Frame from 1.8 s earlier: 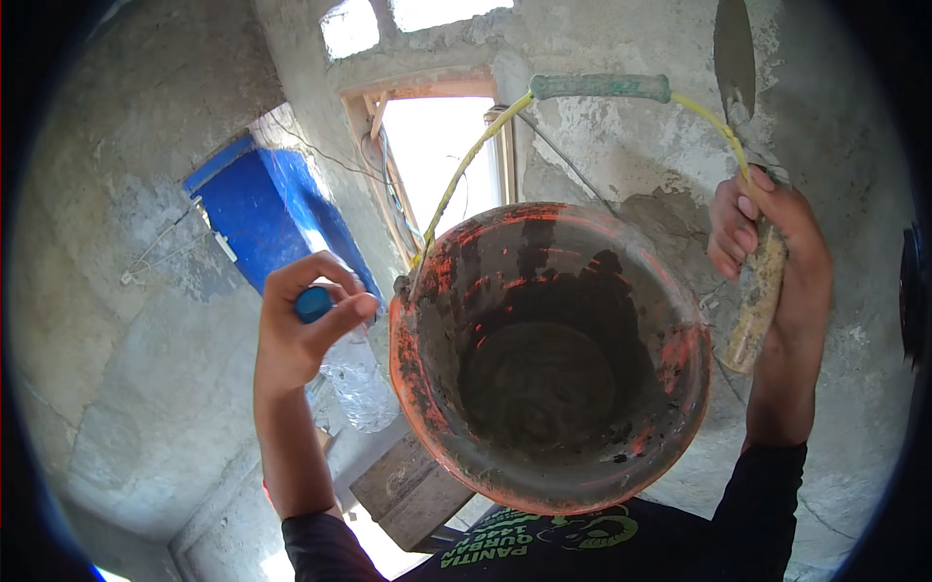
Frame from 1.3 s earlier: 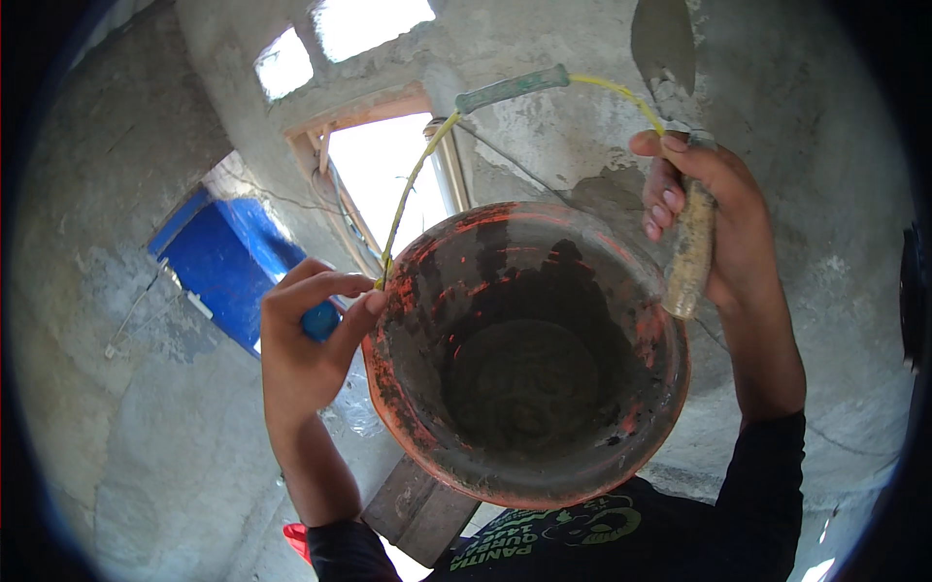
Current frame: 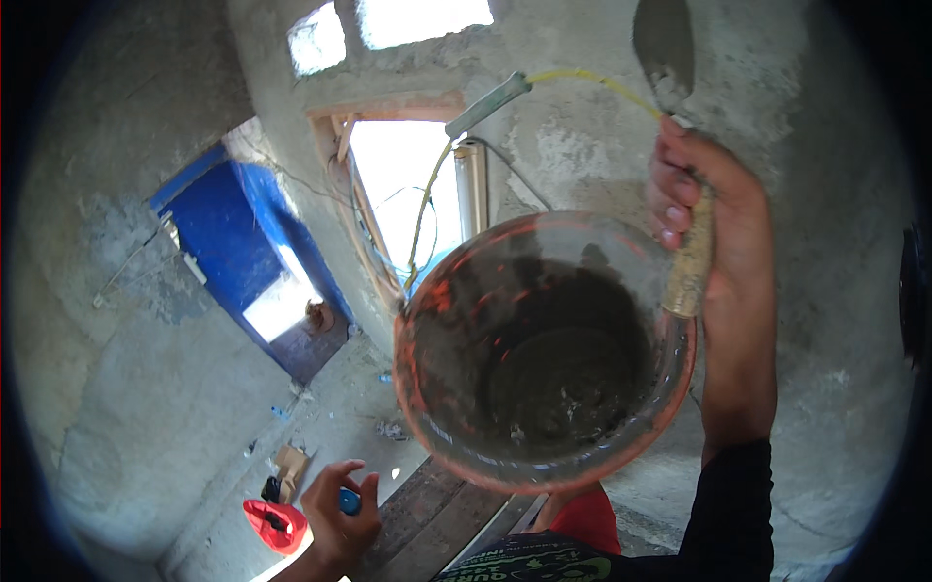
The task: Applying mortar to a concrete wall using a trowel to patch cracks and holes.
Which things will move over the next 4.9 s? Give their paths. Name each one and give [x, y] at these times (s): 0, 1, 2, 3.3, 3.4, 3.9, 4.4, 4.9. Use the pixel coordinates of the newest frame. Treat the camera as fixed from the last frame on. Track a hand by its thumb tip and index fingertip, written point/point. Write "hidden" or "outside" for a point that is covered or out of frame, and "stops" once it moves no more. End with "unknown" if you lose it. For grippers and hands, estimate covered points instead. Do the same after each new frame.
orange mortar bucket: [545, 354] [457, 206] [507, 180] [431, 94] [425, 79] [422, 29] [384, 35] [412, 51]
wooden-handled trowel: [677, 124] [533, 94] [692, 31] [522, 38] [520, 28] [507, 9] [477, 2] [519, 38]
clear plastic bottle with blue cap: [349, 506] [367, 517] [387, 509] [405, 531] [381, 506] [273, 348] [169, 140] [166, 104]
left hand: [371, 480]/[360, 471] [346, 501]/[344, 503] [392, 488]/[387, 487] [404, 509]/[400, 506] [382, 482]/[377, 481] [283, 318]/[274, 313] [277, 88]/[305, 85] [282, 57]/[276, 82]
right hand: [672, 120]/[676, 156] [535, 136]/[548, 158] [681, 71]/[688, 105] [552, 24]/[558, 31] [541, 13]/[559, 24] outside outside/[515, 6] [518, 51]/[536, 72]

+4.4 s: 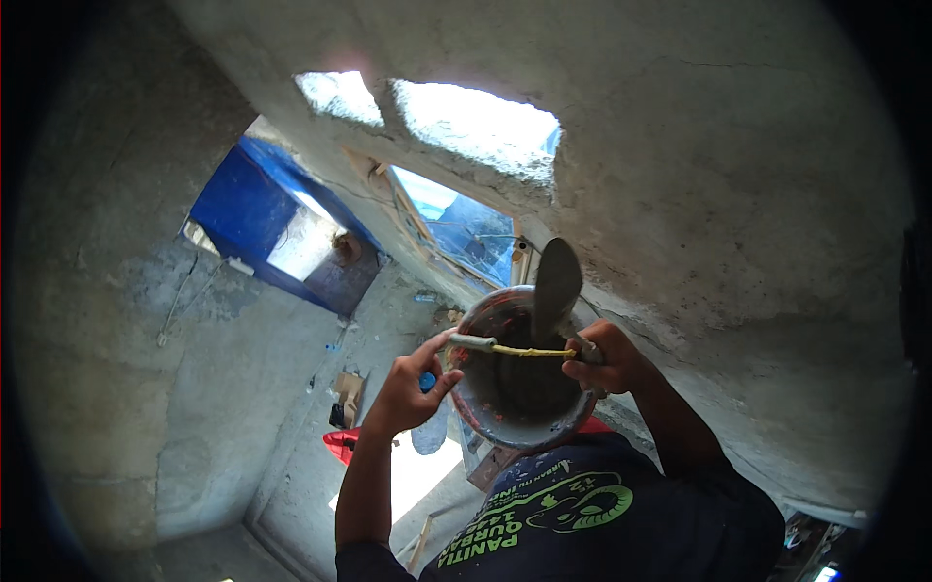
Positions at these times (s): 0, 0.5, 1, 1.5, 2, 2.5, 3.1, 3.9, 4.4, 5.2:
orange mortar bucket: [520, 371] [528, 362] [461, 388] [447, 399] [490, 401] [540, 381] [559, 379] [545, 399] [538, 396] [473, 408]
wooden-handled trowel: [559, 308] [576, 283] [600, 308] [481, 342] [478, 351] [559, 323] [591, 319] [554, 341] [533, 351] [647, 250]
clear plastic bottle with blue cap: [428, 422] [453, 438] [427, 468] [432, 476] [444, 443] [489, 441] [514, 457] [481, 440] [506, 427] [473, 457]
left hand: [462, 377]/[453, 336] [471, 380]/[468, 384] [434, 410]/[431, 414] [432, 421]/[429, 422] [468, 424]/[464, 419] [492, 429]/[492, 424] [533, 454]/[528, 441] [510, 437]/[506, 429] [531, 437]/[526, 427] [489, 440]/[483, 439]
right hand: [562, 366]/[576, 371] [573, 345]/[578, 348] [624, 349]/[634, 338] [522, 395]/[517, 365] [515, 403]/[527, 396] [570, 372]/[585, 369] [593, 372]/[606, 369] [568, 391]/[578, 384] [557, 397]/[567, 389] [690, 283]/[702, 277]

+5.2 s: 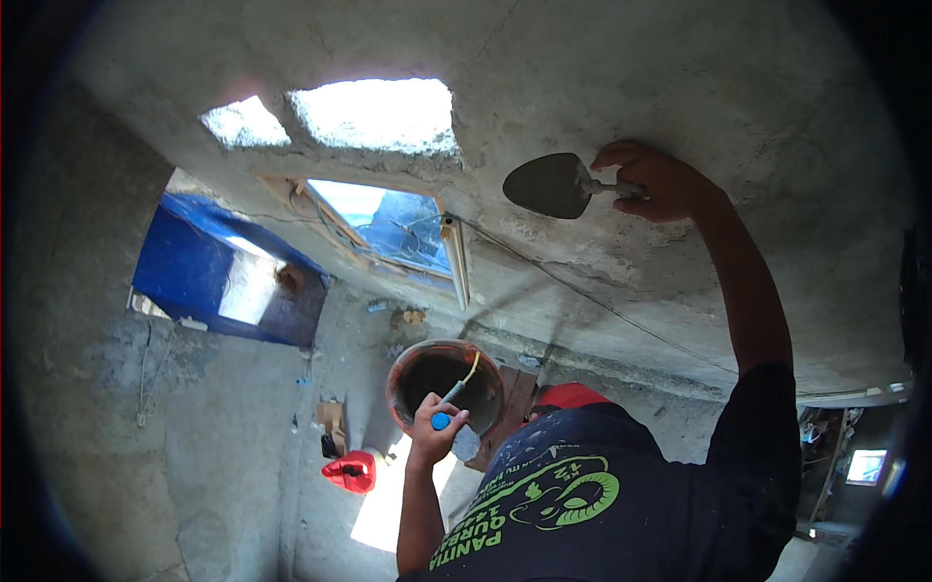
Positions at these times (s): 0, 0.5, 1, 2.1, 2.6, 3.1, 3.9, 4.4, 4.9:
orange mortar bucket: [444, 390] [446, 381] [447, 365] [435, 324] [504, 309] [517, 299] [465, 282] [500, 297] [514, 311]
wooden-handled trowel: [568, 186] [578, 218] [582, 235] [570, 240] [553, 229] [549, 230] [549, 237] [548, 232] [547, 263]
clear plastic bottle with blue cap: [459, 438] [457, 433] [465, 408] [463, 369] [496, 353] [504, 337] [473, 330] [483, 331] [493, 343]
left hand: [469, 417]/[464, 418] [452, 407]/[452, 416] [454, 388]/[455, 397] [448, 353]/[448, 364] [486, 325]/[484, 335] [501, 309]/[497, 318] [472, 301]/[469, 310] [492, 309]/[486, 316] [510, 324]/[502, 328]
right hand: [620, 206]/[630, 197] [633, 219]/[647, 210] [640, 227]/[648, 212] [641, 225]/[642, 216] [618, 228]/[621, 212] [613, 233]/[611, 216] [615, 240]/[627, 229] [616, 231]/[619, 225] [600, 287]/[609, 279]

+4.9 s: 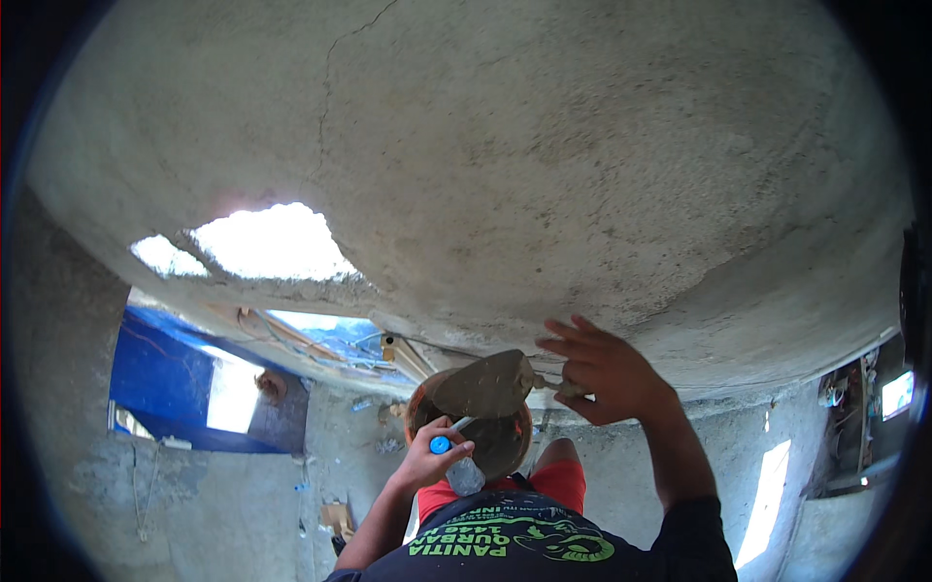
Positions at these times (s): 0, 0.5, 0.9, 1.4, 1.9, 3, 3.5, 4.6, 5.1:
wooden-handled trowel: [499, 384] [547, 401] [539, 408] [547, 431] [558, 426] [555, 419] [499, 395] [490, 410] [494, 403]
clear plastic bottle with blue cap: [460, 470] [456, 465] [458, 461] [462, 468] [463, 466] [463, 480] [461, 493] [455, 482] [465, 477]
left hand: [475, 448]/[469, 451] [474, 443]/[468, 445] [468, 440]/[462, 444] [473, 445]/[467, 448] [473, 444]/[467, 448] [477, 464]/[468, 465] [486, 488]/[476, 483] [480, 488]/[471, 484] [489, 481]/[481, 477]
right hand: [569, 398]/[579, 387] [568, 441]/[582, 432] [562, 447]/[578, 440] [565, 465]/[575, 460] [577, 465]/[585, 455] [561, 466]/[571, 451] [504, 447]/[515, 436] [506, 452]/[508, 446] [512, 446]/[515, 439]

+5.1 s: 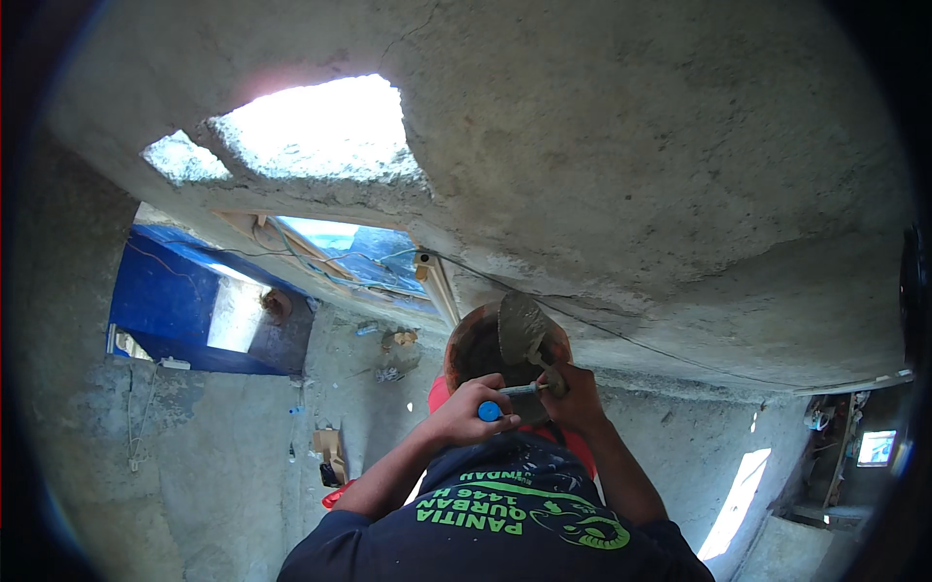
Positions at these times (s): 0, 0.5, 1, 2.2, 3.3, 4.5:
orange mortar bucket: [502, 361] [506, 354] [503, 361] [513, 365] [534, 372] [571, 388]
wooden-handled trowel: [527, 338] [536, 326] [557, 318] [588, 337] [592, 378] [667, 417]
clear plastic bottle with blue cap: [491, 415] [489, 406] [482, 425] [492, 452] [483, 449] [325, 222]
left hand: [517, 422]/[506, 416] [518, 416]/[510, 410] [513, 432]/[501, 423] [516, 465]/[510, 455] [504, 464]/[503, 453] [311, 151]/[317, 159]
right hand: [540, 387]/[544, 379] [542, 378]/[551, 366] [548, 375]/[557, 360] [569, 398]/[585, 373] [572, 415]/[583, 410] [608, 431]/[618, 435]

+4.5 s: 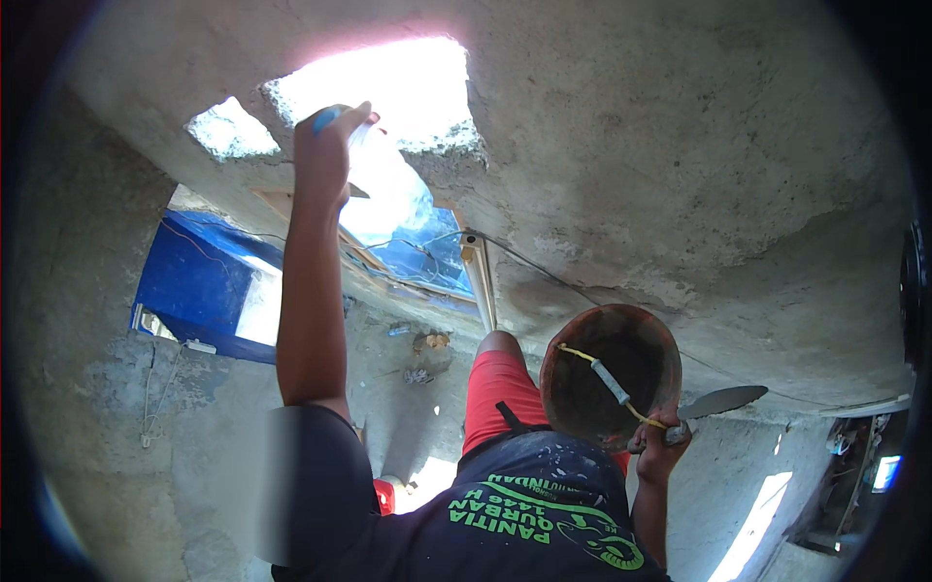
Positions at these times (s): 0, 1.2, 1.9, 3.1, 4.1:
clear plastic bottle with blue cap: [376, 182] [394, 116] [375, 114] [342, 104] [431, 80]
left hand: [367, 112]/[372, 121] [346, 75]/[353, 72] [340, 89]/[352, 85] [350, 79]/[320, 74] [453, 82]/[423, 53]

